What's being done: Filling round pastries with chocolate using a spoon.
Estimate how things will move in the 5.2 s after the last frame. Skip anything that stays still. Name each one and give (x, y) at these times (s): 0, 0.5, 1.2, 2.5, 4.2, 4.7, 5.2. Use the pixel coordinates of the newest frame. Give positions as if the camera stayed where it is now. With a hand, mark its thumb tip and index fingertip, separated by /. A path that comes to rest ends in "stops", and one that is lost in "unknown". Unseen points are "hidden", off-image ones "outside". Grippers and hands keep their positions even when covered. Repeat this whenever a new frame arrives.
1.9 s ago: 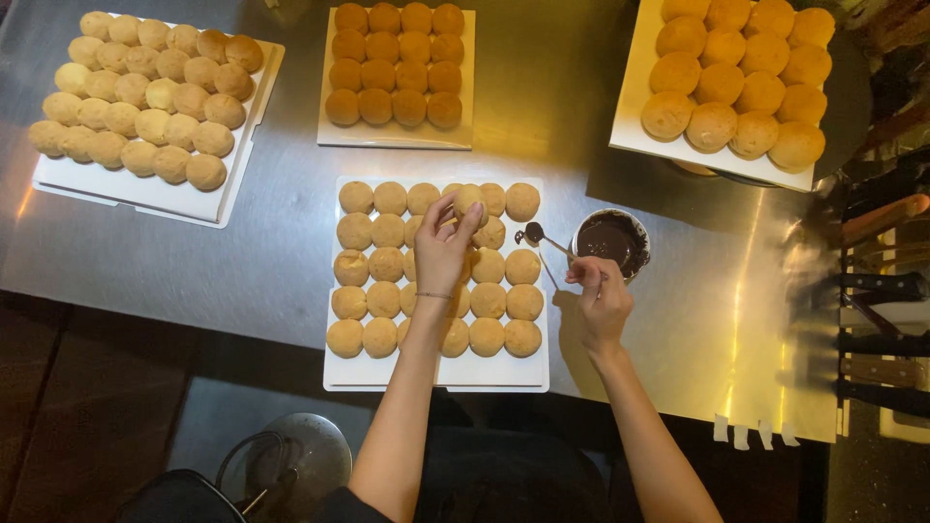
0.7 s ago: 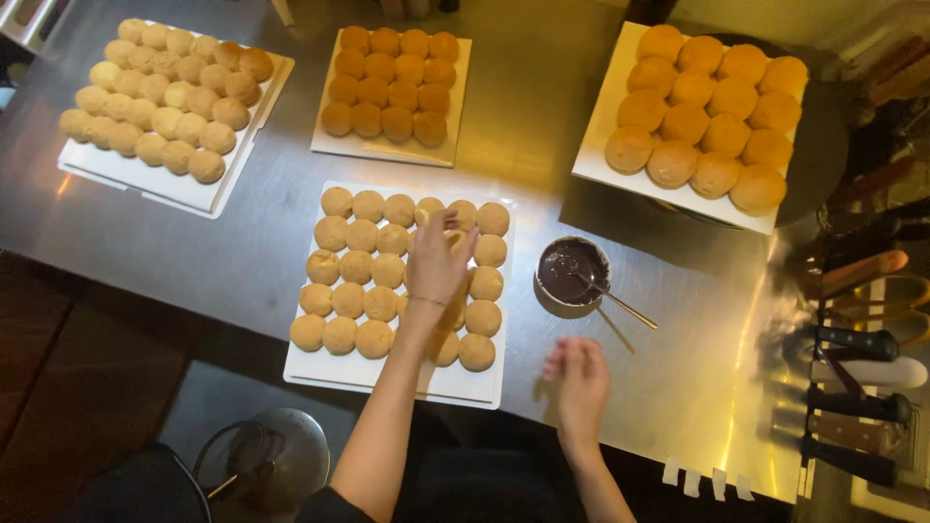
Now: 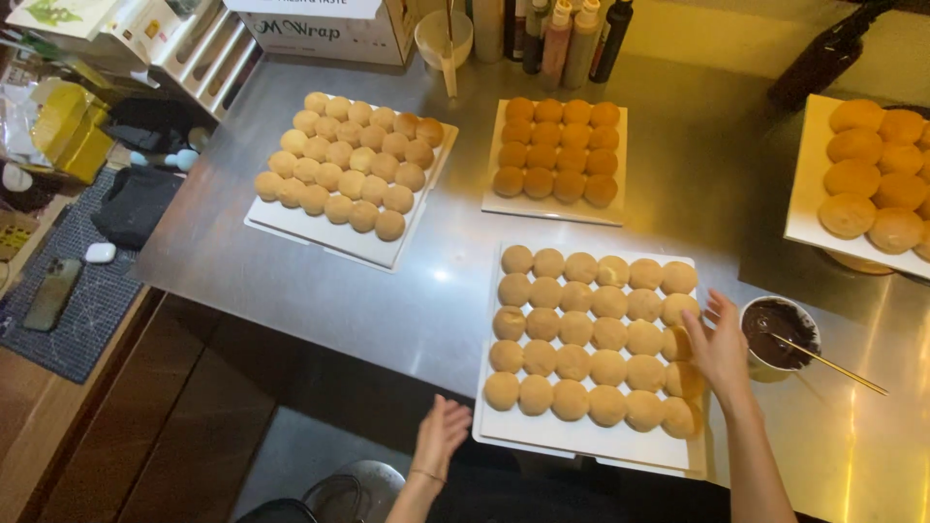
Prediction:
white tray of thirty pale pastries: (593, 356) (568, 341) (487, 357) (225, 277) hidden hidden (220, 299)
small board of sixteen golden pastries: (558, 157) (558, 157) (558, 157) (558, 157) (631, 169) (645, 174) (625, 142)
round pastry with a pale cracked top: (613, 270) (588, 262) (508, 254) (212, 218) hidden hidden (246, 233)
left hand: (438, 396)/(455, 402) (448, 385)/(460, 401) (342, 407)/(366, 400) (180, 361)/(196, 352) unknown
right hand: (686, 313)/(713, 292) (702, 436)/(673, 432) (638, 413)/(628, 397) (332, 255)/(335, 260) (574, 244)/(573, 215) (618, 182)/(620, 166) (360, 293)/(352, 278)

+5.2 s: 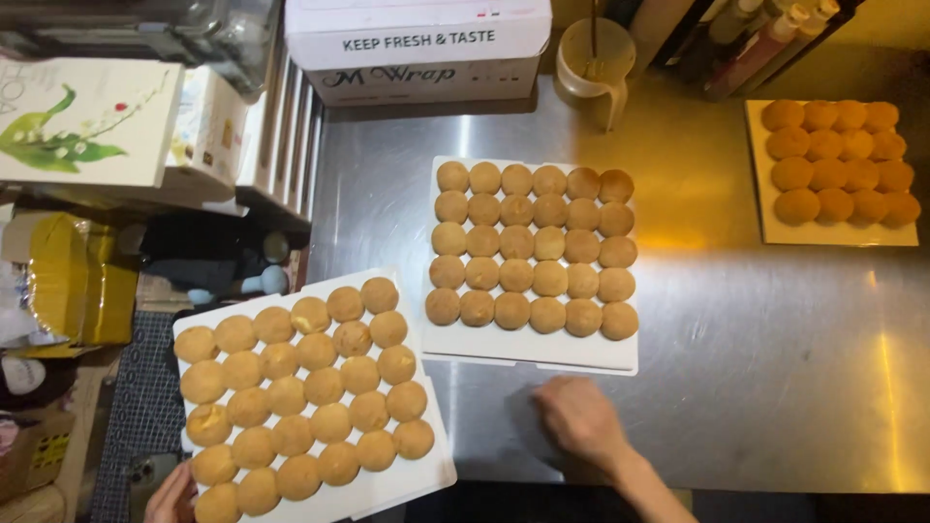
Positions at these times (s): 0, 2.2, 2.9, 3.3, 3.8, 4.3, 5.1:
white tray of thirty pale pastries: (310, 407) (417, 340) hidden hidden hidden hidden hidden
round pastry with a pale cracked top: (310, 315) (435, 325) hidden hidden hidden hidden hidden
right hand: (549, 400)/(540, 389) (884, 477)/(858, 458) outside/(911, 305) outside outside outside unknown

